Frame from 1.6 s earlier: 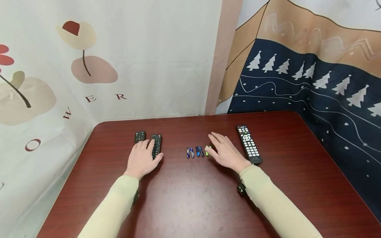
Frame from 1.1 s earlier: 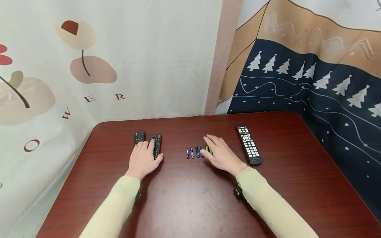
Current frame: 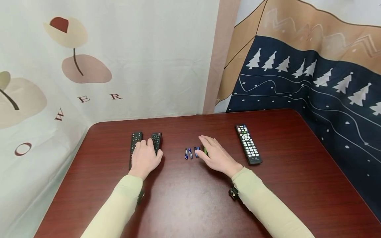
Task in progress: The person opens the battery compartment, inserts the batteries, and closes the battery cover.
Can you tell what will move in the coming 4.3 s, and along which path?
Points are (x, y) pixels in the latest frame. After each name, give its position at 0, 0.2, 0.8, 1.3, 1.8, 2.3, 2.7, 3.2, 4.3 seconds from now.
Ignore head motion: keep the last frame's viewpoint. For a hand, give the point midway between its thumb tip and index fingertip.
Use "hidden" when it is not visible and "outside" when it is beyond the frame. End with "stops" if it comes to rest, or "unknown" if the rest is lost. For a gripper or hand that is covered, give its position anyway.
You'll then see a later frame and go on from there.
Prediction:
black remote control: (154, 148) (156, 146) (163, 142) (167, 141) (169, 142) (172, 144) (174, 144) (176, 145) (179, 145)
black battery cover: hidden hidden hidden hidden (170, 154) (173, 155) (175, 154) (178, 155) (180, 154)
left hand: (148, 147) (151, 144) (156, 139) (159, 137) (163, 137) (164, 136) (164, 134) (166, 135) (172, 136)
right hand: (193, 144) (192, 144) (189, 143) (183, 145) (177, 148) (173, 150) stops

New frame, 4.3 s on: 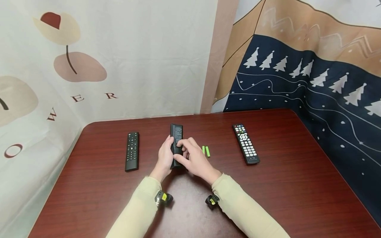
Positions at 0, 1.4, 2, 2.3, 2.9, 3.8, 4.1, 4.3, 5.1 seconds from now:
black remote control: (176, 145) (177, 145) (177, 145) (177, 146) (175, 146) (172, 146) (168, 147) (168, 147) (164, 146)
black battery cover: (177, 155) (179, 154) (179, 155) (180, 155) (188, 152) (202, 150) (206, 150) (210, 151) (218, 154)
left hand: (169, 136) (171, 135) (169, 135) (169, 136) (167, 136) (163, 136) (159, 137) (158, 137) (156, 136)
right hand: (171, 152) (174, 150) (176, 149) (178, 148) (185, 147) (199, 145) (203, 145) (206, 146) (214, 148)

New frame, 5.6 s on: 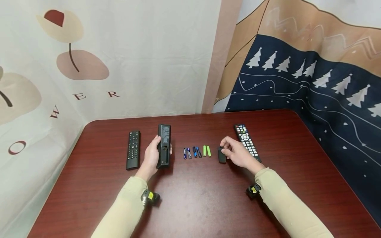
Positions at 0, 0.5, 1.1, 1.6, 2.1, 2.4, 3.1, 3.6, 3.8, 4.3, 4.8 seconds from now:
right hand: (217, 149) (217, 148) (218, 148) (218, 148) (219, 148) (218, 146) (212, 147) (207, 149) (205, 150) (203, 151) (202, 152)

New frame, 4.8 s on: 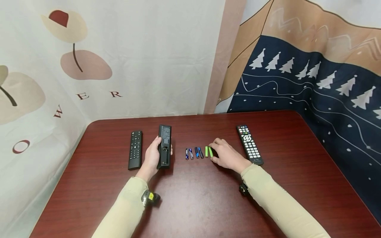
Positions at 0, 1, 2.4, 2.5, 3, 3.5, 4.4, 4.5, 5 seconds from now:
black remote control: (165, 147) (166, 147) (170, 148) (170, 148) (172, 148) (174, 148) (177, 147) stops
green battery: (211, 152) (211, 153) (204, 153) (204, 153) (199, 154) (193, 155) (183, 156) (183, 156) (180, 155)
left hand: (155, 136) (156, 137) (160, 138) (161, 138) (164, 138) (166, 137) (168, 138) stops
right hand: (205, 152) (206, 153) (199, 154) (198, 155) (194, 157) (187, 157) (178, 157) (177, 157) (175, 157)

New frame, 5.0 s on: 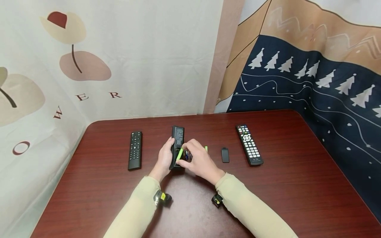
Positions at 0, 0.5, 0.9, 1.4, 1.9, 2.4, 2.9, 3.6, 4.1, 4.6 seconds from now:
right hand: (174, 157) (173, 156) (171, 156) (170, 156) (169, 156) (169, 156) (169, 155) (174, 156) (179, 153) (184, 152)

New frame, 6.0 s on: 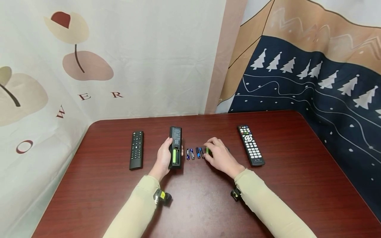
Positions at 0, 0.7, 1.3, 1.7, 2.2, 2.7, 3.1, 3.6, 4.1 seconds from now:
green battery: (207, 151) (207, 153) (208, 153) (207, 153) (205, 153) (202, 153) (199, 154) (196, 154) (192, 156)
right hand: (199, 150) (201, 153) (201, 154) (200, 153) (198, 153) (195, 153) (193, 153) (189, 154) (185, 156)

